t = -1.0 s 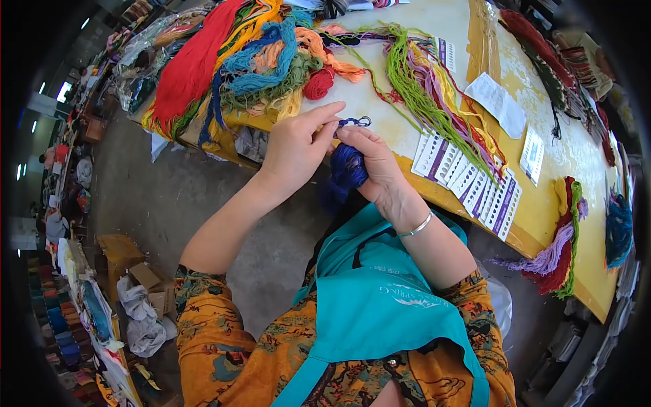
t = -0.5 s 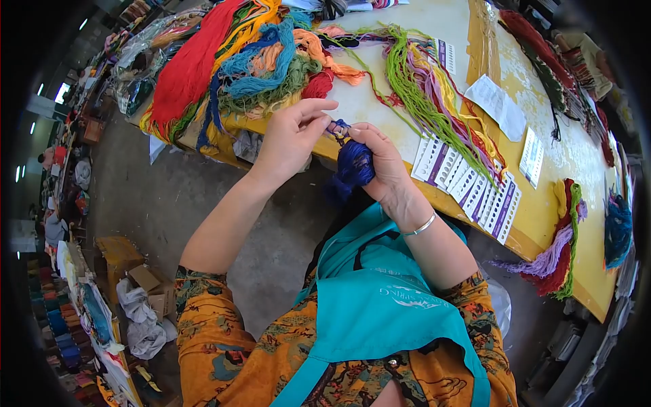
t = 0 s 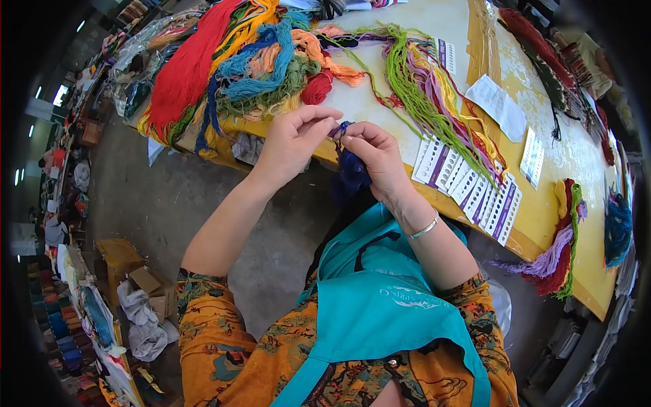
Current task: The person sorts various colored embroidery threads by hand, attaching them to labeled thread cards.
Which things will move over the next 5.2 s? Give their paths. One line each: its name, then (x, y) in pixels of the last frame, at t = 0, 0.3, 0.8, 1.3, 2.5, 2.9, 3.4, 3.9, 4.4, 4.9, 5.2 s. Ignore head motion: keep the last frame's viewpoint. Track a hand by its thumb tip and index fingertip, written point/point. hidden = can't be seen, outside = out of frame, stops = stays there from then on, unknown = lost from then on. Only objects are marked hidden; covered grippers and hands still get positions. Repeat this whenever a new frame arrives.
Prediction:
dark blue thread skein: (351, 171) (351, 173) (354, 176) (370, 166) (353, 185) (361, 180) (344, 200) (349, 166) (333, 128) (307, 136) (317, 138)
left hand: (328, 123)/(339, 114) (333, 129)/(339, 120) (328, 130)/(327, 125) (264, 103)/(268, 103) (267, 118)/(273, 117) (236, 121)/(239, 120) (305, 161)/(303, 159) (285, 140)/(299, 127) (336, 151)/(337, 141) (297, 132)/(301, 134) (294, 126)/(289, 117)
right hand: (345, 139)/(342, 135) (343, 141)/(339, 140) (348, 146)/(345, 145) (376, 132)/(374, 130) (349, 154)/(346, 158) (356, 149)/(351, 141) (324, 161)/(322, 158) (329, 126)/(326, 125) (337, 61)/(308, 58) (334, 118)/(323, 122) (334, 121)/(322, 123)

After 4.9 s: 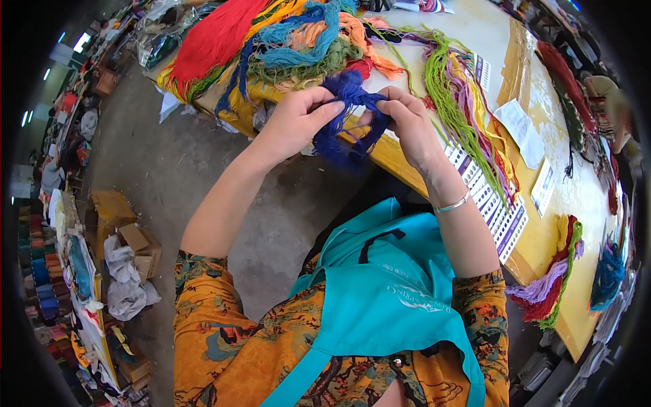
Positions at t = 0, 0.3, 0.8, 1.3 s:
dark blue thread skein: (349, 114) (360, 117) (353, 131) (364, 115)
left hand: (341, 107)/(342, 111) (341, 100)/(335, 90) (339, 108)/(338, 94) (351, 94)/(350, 102)
right hand: (380, 102)/(367, 104) (380, 105)/(367, 104) (371, 128)/(364, 130) (382, 104)/(369, 102)

